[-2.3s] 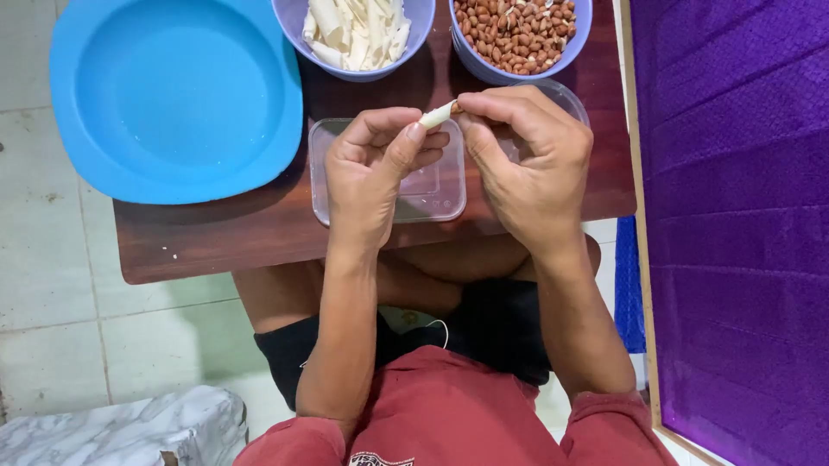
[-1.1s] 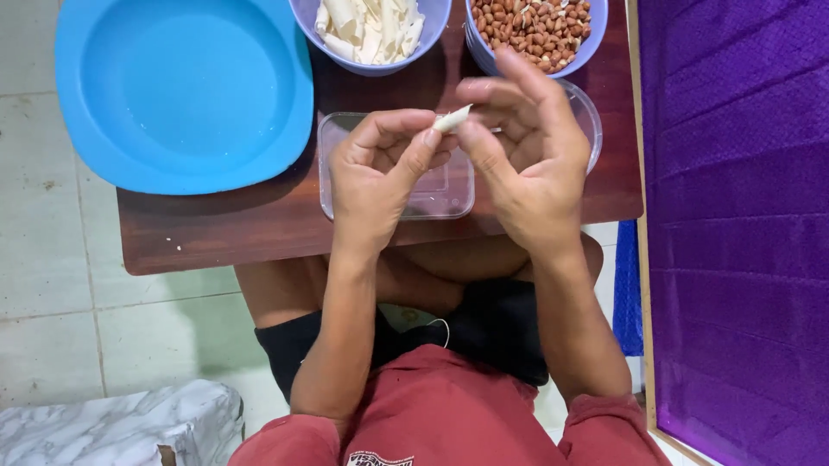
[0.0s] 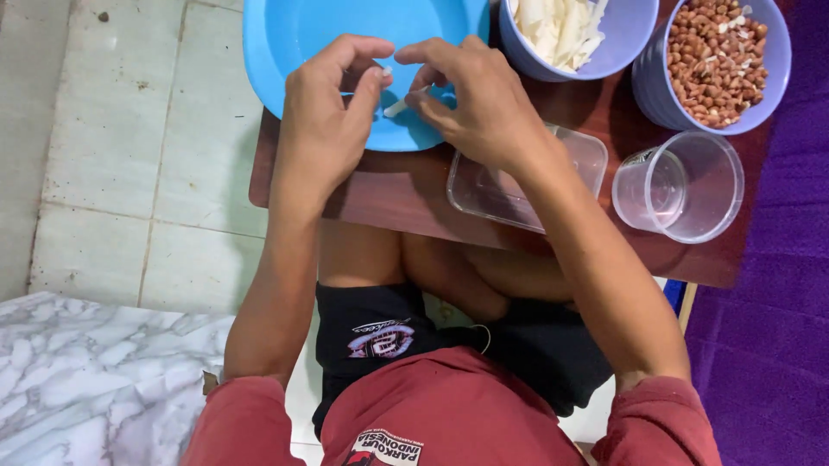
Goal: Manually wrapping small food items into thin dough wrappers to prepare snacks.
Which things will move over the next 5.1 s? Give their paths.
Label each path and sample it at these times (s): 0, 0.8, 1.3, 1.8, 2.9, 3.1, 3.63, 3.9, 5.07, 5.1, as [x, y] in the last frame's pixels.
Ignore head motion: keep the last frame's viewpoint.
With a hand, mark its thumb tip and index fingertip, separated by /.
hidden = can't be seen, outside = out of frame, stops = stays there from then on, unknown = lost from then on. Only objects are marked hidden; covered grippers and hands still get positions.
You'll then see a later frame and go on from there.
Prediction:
flat triangular dough wrapper: hidden hidden [558, 140] [546, 142] [577, 159] [572, 165] [575, 176] stops
left hand: [375, 68]/[394, 51] [422, 63]/[417, 21] [539, 54]/[551, 0] [528, 148]/[534, 109] [560, 142]/[562, 137] [583, 169]/[587, 150] [559, 176]/[567, 144] [561, 184]/[564, 173] [566, 180]/[569, 178] [566, 180]/[570, 180]
right hand: [420, 94]/[397, 62] [452, 67]/[444, 46] [640, 37]/[633, 48] [584, 139]/[592, 112] [602, 162]/[606, 136] [599, 160]/[593, 149] [582, 185]/[589, 166] [579, 186]/[602, 142] [568, 183]/[569, 166] [566, 184]/[568, 164]

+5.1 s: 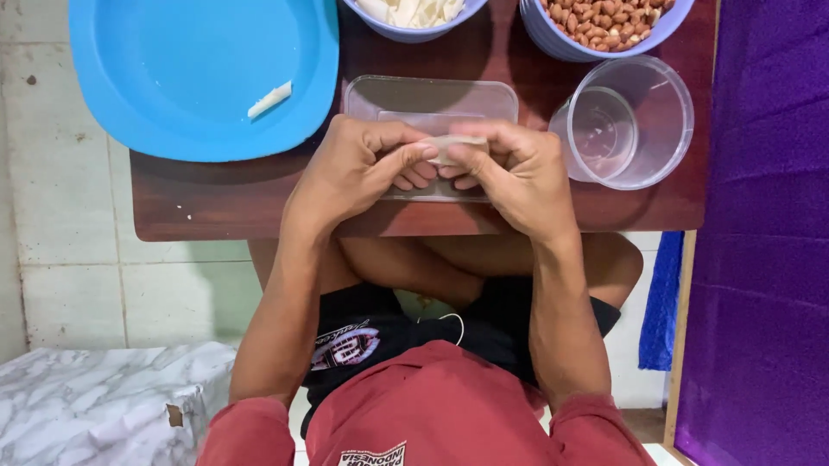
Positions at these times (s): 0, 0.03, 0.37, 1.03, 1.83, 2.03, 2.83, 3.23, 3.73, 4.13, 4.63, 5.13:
left hand: [437, 150]/[447, 147] [438, 150]/[448, 148] [442, 147]/[451, 144] [443, 153]/[456, 138] [428, 149]/[443, 144] [431, 148]/[442, 145] [410, 140]/[431, 130] [448, 189]/[439, 111] [444, 156]/[445, 149] [438, 151]/[445, 146] [432, 148]/[444, 142] [426, 147]/[437, 138]
right hand: [449, 152]/[448, 132] [447, 154]/[447, 130] [455, 150]/[451, 139] [471, 142]/[460, 138] [460, 150]/[455, 146] [446, 152]/[445, 144] [495, 163]/[492, 83] [469, 142]/[484, 90] [459, 148]/[458, 136] [458, 141]/[458, 136] [453, 144]/[453, 136] [457, 149]/[459, 139]

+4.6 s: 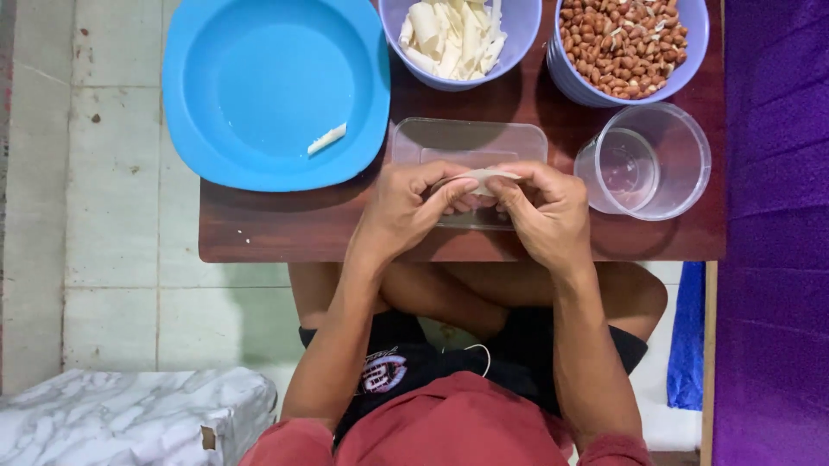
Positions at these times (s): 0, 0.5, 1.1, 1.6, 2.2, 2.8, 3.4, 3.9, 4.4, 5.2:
flat triangular dough wrapper: [482, 180] [481, 181] [485, 181] [490, 180] [485, 180] [490, 164] [489, 164] [493, 169] [486, 174] [493, 177]
left hand: [474, 183]/[484, 178] [469, 182]/[478, 174] [481, 189]/[486, 191] [479, 185]/[490, 180] [467, 177]/[482, 159] [476, 159]/[486, 153] [469, 170]/[479, 146] [471, 172]/[481, 163] [474, 178]/[478, 148] [474, 176]/[481, 163]
right hand: [490, 179]/[491, 173] [493, 184]/[495, 175] [488, 186]/[494, 177] [497, 183]/[502, 178] [499, 182]/[501, 174] [497, 162]/[495, 157] [504, 165]/[506, 163] [508, 165]/[502, 162] [504, 176]/[503, 163] [513, 166]/[512, 160]

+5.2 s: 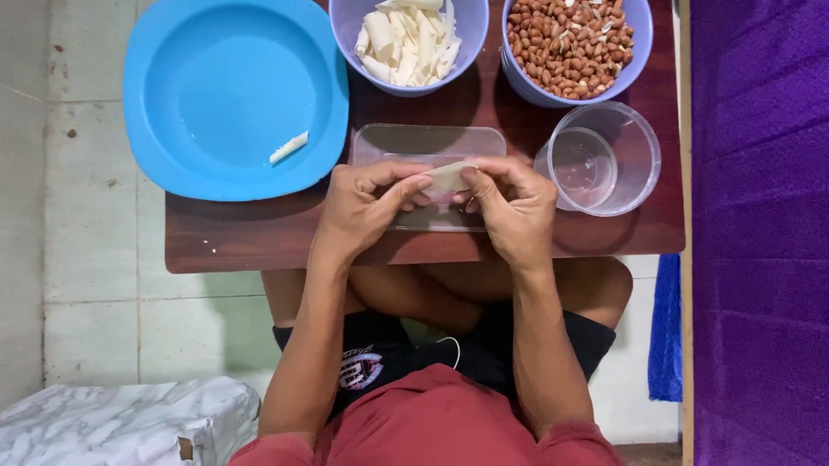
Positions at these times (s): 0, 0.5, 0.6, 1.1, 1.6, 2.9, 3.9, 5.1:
flat triangular dough wrapper: [447, 179] [445, 181] [438, 186] [444, 191] [435, 189] [439, 190] [445, 177] [414, 186]
left hand: [428, 178]/[434, 165] [418, 167]/[432, 158] [430, 174]/[437, 151] [432, 184]/[440, 177] [428, 199]/[425, 193] [430, 197]/[420, 196] [443, 182]/[442, 169] [404, 173]/[405, 186]
right hand: [466, 168]/[466, 161] [460, 191]/[464, 159] [462, 178]/[460, 162] [469, 173]/[468, 165] [447, 172]/[445, 169] [439, 184]/[442, 176] [449, 175]/[462, 162] [435, 198]/[436, 175]

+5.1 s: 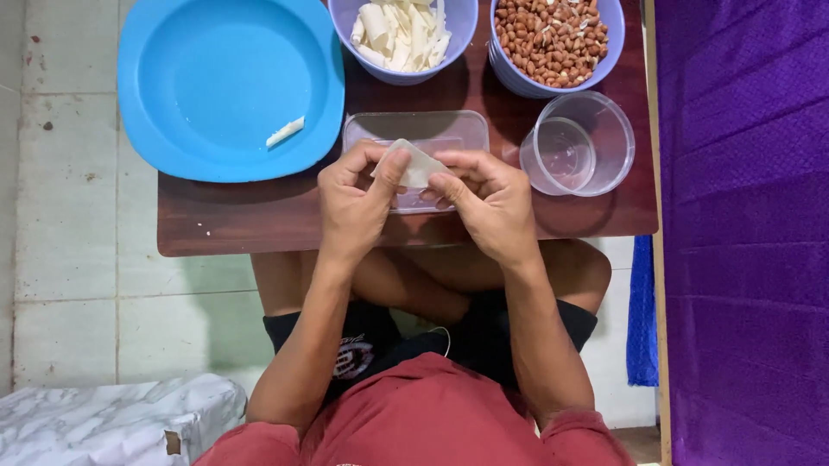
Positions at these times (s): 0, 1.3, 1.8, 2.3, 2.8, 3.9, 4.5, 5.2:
flat triangular dough wrapper: [414, 164] [427, 169] [419, 151] [424, 187] [433, 179] [433, 167] [434, 181] [439, 190]
clear rectangular plastic container: [416, 160] [416, 160] [416, 160] [416, 160] [416, 160] [432, 170] [435, 180] [441, 182]
left hand: [406, 150]/[405, 164] [418, 163]/[425, 153] [395, 147]/[397, 134] [431, 214]/[416, 172] [428, 213]/[424, 183] [409, 218]/[406, 188] [431, 236]/[427, 212] [425, 215]/[425, 199]
right hand: [433, 176]/[434, 155] [446, 167]/[446, 154] [451, 163]/[455, 138] [429, 201]/[428, 168] [435, 215]/[434, 167] [461, 198]/[459, 168] [445, 219]/[439, 203] [446, 215]/[443, 194]

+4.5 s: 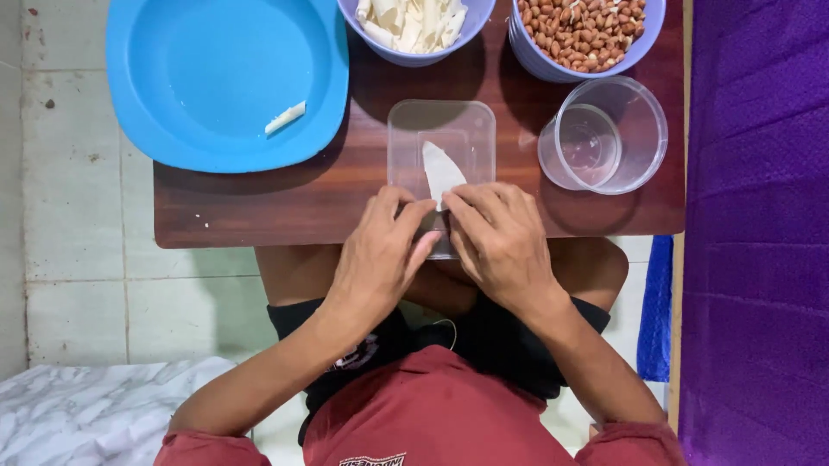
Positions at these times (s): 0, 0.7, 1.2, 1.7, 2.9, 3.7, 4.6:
flat triangular dough wrapper: [442, 175] [447, 186] [455, 192] [455, 192] [433, 169] [439, 154] [439, 154]
left hand: [437, 234]/[433, 208] [431, 212]/[431, 195] [417, 52]/[421, 47] [412, 62]/[404, 29] [430, 191]/[434, 160] [440, 223]/[436, 169] [439, 213]/[431, 161]
right hand: [453, 216]/[446, 198] [453, 214]/[450, 190] [530, 103]/[535, 79] [505, 109]/[512, 58] [441, 193]/[435, 175] [446, 210]/[440, 179] [445, 208]/[439, 177]

